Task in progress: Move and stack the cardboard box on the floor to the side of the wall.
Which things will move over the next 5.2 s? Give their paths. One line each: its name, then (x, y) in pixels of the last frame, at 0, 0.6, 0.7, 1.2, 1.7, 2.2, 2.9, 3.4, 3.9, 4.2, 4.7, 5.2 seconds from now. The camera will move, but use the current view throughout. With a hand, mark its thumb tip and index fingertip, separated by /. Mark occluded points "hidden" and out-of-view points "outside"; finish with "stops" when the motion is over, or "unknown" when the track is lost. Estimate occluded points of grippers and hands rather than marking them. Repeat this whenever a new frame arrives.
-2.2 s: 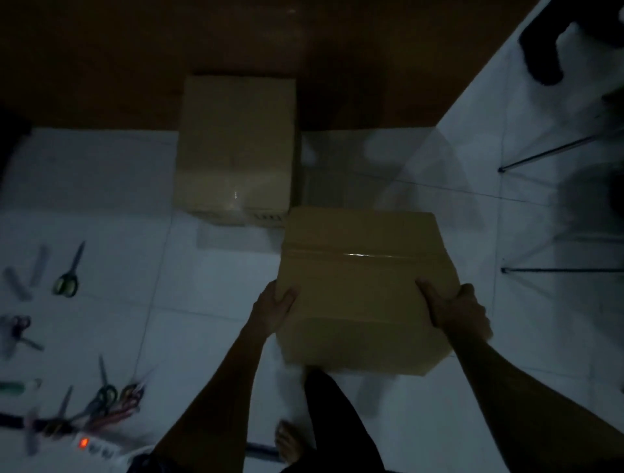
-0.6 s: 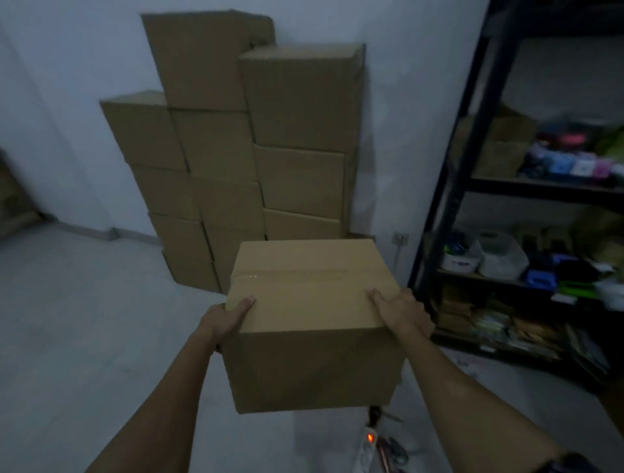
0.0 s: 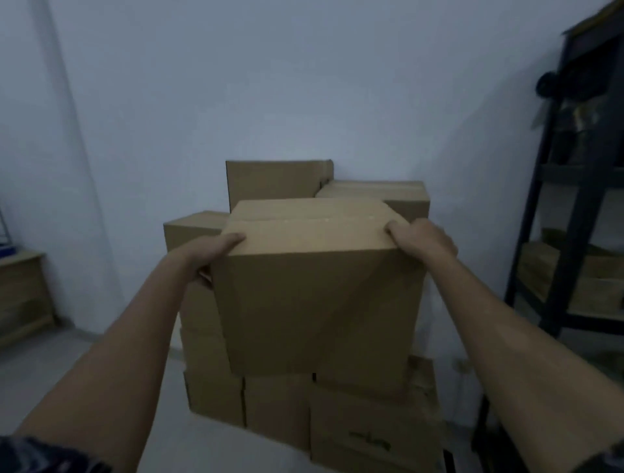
taped cardboard box: (320, 288) (352, 152) (356, 150) (390, 133) (371, 150) (368, 145) (369, 142) (365, 149) stops
left hand: (246, 231)/(229, 248) (279, 80)/(278, 99) (288, 69)/(287, 89) (321, 69)/(327, 71) (311, 111)/(312, 108) (327, 152)/(307, 135) (342, 159)/(339, 148) (417, 209)/(418, 194) (460, 266)/(459, 243) outside outside unknown
right hand: (389, 220)/(410, 229) (432, 70)/(453, 91) (444, 70)/(464, 90) (490, 47)/(516, 60) (424, 80)/(436, 87) (402, 127)/(436, 112) (408, 150)/(439, 127) (462, 222)/(487, 202) (521, 281)/(549, 260) outside unknown

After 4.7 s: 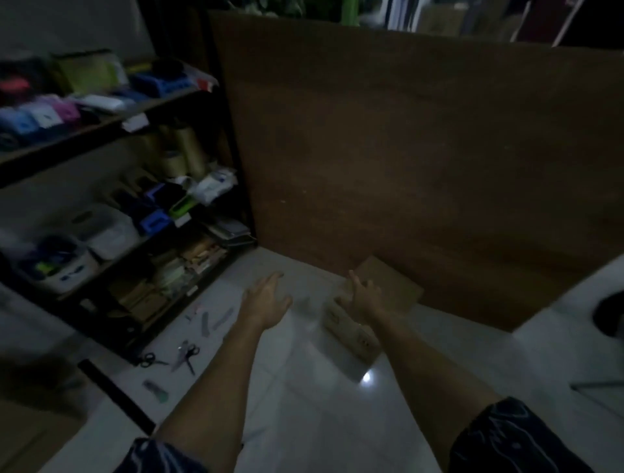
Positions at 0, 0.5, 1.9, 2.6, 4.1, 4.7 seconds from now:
taped cardboard box: (378, 304) (378, 304) (348, 287) (218, 315) hidden hidden
left hand: (291, 295)/(281, 272) (353, 291)/(338, 279) (335, 281)/(322, 302) (160, 349)/(126, 408) unknown
right hand: (335, 294)/(354, 271) (387, 283)/(402, 273) (368, 261)/(379, 251) (244, 251)/(258, 226) unknown

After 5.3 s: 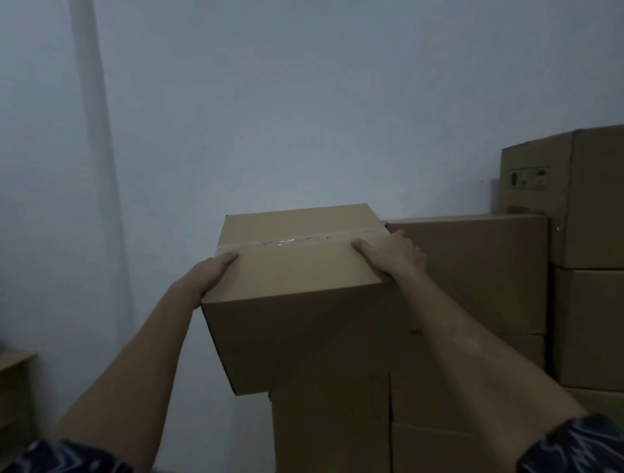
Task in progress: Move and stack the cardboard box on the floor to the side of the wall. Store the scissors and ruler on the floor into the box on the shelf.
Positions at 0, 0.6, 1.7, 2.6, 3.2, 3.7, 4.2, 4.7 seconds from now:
taped cardboard box: (304, 295) (311, 280) (324, 276) (317, 272) (317, 272) hidden hidden hidden
left hand: (237, 245)/(230, 269) (254, 219)/(252, 229) (313, 231)/(308, 222) (358, 247)/(361, 233) (488, 331)/(485, 303) outside outside outside
right hand: (354, 237)/(398, 237) (343, 208)/(373, 208) (336, 227)/(352, 221) (397, 243)/(407, 227) (587, 333)/(613, 309) outside unknown

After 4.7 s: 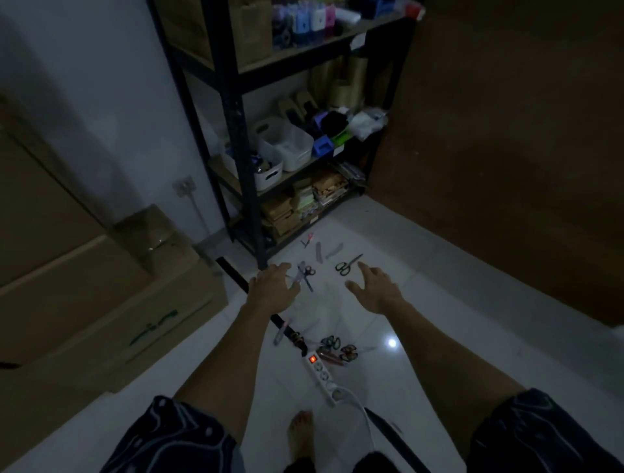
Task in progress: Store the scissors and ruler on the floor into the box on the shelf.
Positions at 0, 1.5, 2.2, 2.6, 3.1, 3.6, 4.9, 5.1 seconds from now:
clear plastic ruler: (319, 252) (319, 252) (319, 252) (320, 251) (316, 245) (311, 208) (296, 151) (292, 149)
clear plastic ruler: (334, 251) (334, 251) (334, 251) (330, 255) (334, 245) (326, 201) hidden hidden
left hand: (299, 282)/(289, 265) (354, 235)/(340, 235) (326, 254)/(319, 257) (325, 261)/(317, 258) (320, 250)/(322, 253) (317, 213)/(317, 219) (307, 152)/(297, 148) (303, 150)/(293, 147)
right hand: (347, 280)/(361, 262) (368, 217)/(363, 209) (334, 250)/(330, 244) (332, 257)/(331, 251) (323, 242)/(326, 240) (318, 191)/(317, 191) (299, 142)/(301, 140) (301, 142)/(302, 142)

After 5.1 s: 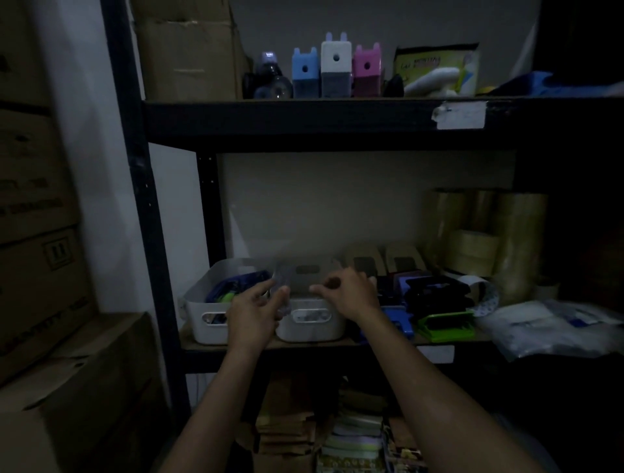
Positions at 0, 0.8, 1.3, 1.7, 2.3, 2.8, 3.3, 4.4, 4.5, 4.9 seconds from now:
large black-handled scissors: outside outside outside outside outside outside outside (339, 390) (341, 358) (332, 305)
small black and pink scissors: outside outside outside outside outside outside outside (265, 378) (265, 356) (271, 294)
left hand: (285, 288)/(276, 278) (298, 283)/(286, 292) (286, 408)/(287, 399) outside outside outside outside (272, 368)/(255, 354) (270, 345)/(250, 334) (248, 285)/(254, 287)
right hand: (309, 282)/(322, 288) (323, 283)/(324, 291) (310, 387)/(315, 381) outside outside outside outside (346, 405)/(362, 388) (344, 374)/(365, 365) (326, 289)/(353, 305)

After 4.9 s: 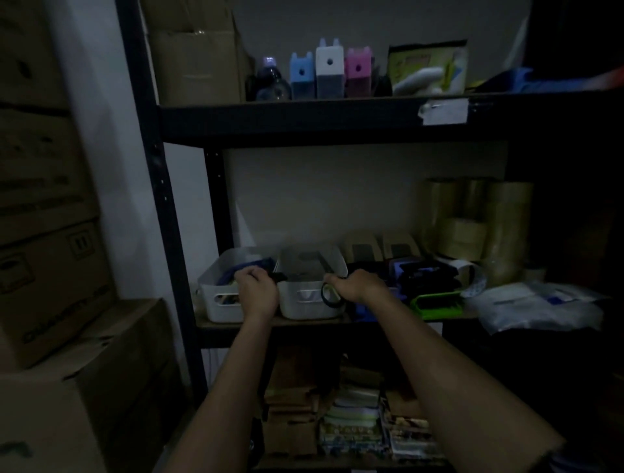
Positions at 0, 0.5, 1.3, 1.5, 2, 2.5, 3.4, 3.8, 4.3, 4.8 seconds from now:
large black-handled scissors: (330, 286) (324, 260) hidden hidden hidden hidden hidden hidden hidden hidden
small black and pink scissors: (275, 277) (289, 271) hidden hidden hidden hidden hidden hidden hidden hidden
clear plastic ruler in sleeve: outside outside outside outside outside outside outside (303, 320) (316, 247) (314, 258)
thin metal ruler: outside outside outside outside outside outside outside (265, 348) (276, 265) (291, 264)
left hand: (254, 269)/(259, 271) (289, 262)/(276, 262) (305, 270)/(299, 276) (299, 276)/(293, 279) outside outside outside (265, 376)/(269, 376) (284, 272)/(285, 273) (286, 261)/(289, 262)
right hand: (324, 272)/(350, 287) (320, 257)/(341, 260) (321, 267)/(343, 266) (326, 269)/(347, 266) outside outside outside (312, 341)/(321, 343) (317, 258)/(321, 259) (308, 262)/(314, 271)

